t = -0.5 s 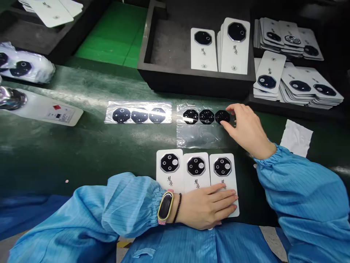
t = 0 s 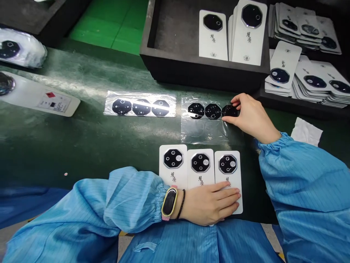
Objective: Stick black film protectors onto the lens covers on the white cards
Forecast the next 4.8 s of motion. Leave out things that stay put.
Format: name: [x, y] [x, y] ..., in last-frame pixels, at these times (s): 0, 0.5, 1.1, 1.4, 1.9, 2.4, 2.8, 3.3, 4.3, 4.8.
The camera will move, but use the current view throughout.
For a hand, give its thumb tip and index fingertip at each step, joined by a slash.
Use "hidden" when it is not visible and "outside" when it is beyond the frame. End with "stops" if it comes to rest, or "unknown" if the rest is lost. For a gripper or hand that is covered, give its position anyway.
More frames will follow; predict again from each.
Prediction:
black octagonal film protector: [230, 112] [231, 110] [233, 105] [235, 104] [247, 112] [247, 160] [245, 171] [239, 168] [256, 147] [234, 162]
left hand: [230, 215]/[237, 203] [227, 211]/[236, 203] [229, 209]/[236, 201] [231, 208]/[238, 201] [235, 212]/[240, 201] [240, 172]/[231, 174] [245, 174]/[233, 176] [240, 174]/[232, 177] [233, 214]/[243, 204] [234, 212]/[243, 203]
right hand: [222, 119]/[228, 105] [223, 117]/[229, 105] [229, 114]/[234, 103] [233, 114]/[237, 102] [245, 123]/[249, 106] [250, 167]/[262, 138] [248, 179]/[263, 154] [253, 163]/[253, 163] [260, 142]/[263, 140] [242, 151]/[239, 155]

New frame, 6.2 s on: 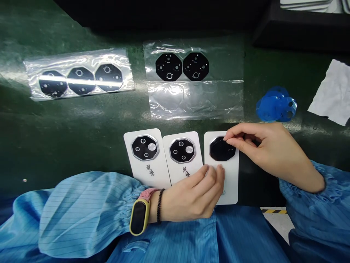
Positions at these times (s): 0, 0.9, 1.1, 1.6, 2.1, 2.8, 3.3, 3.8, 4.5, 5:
left hand: [219, 191]/[222, 173] [217, 188]/[223, 172] [217, 188]/[223, 172] [220, 187]/[223, 172] [216, 183]/[222, 172] [218, 184]/[221, 172] [217, 185]/[222, 173] [215, 182]/[223, 170] [217, 183]/[224, 169] [215, 194]/[221, 174]
right hand: [226, 138]/[224, 145] [227, 136]/[225, 144] [229, 134]/[224, 141] [227, 134]/[222, 138] [229, 134]/[222, 141] [236, 138]/[225, 144] [247, 140]/[225, 142] [245, 144]/[232, 143] [248, 150]/[232, 151] [216, 150]/[212, 154]

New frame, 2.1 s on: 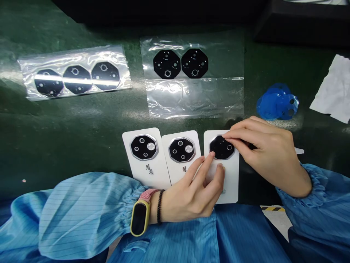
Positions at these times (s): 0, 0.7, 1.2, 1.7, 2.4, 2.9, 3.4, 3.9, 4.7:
black octagonal film protector: [195, 64] [195, 64] [195, 64] [195, 64] [195, 64] [195, 64] [193, 64] [195, 62] [195, 56]
left hand: [216, 183]/[222, 171] [218, 183]/[221, 171] [217, 185]/[222, 172] [215, 181]/[223, 169] [217, 182]/[224, 169] [215, 194]/[221, 173] [208, 204]/[219, 179] [205, 205]/[216, 180] [208, 201]/[216, 180]
right hand: [229, 133]/[221, 140] [236, 137]/[225, 143] [248, 138]/[225, 141] [245, 142]/[232, 142] [249, 149]/[232, 150] [216, 150]/[211, 154] [182, 74]/[182, 52] [178, 74]/[183, 48] [175, 64]/[181, 38]

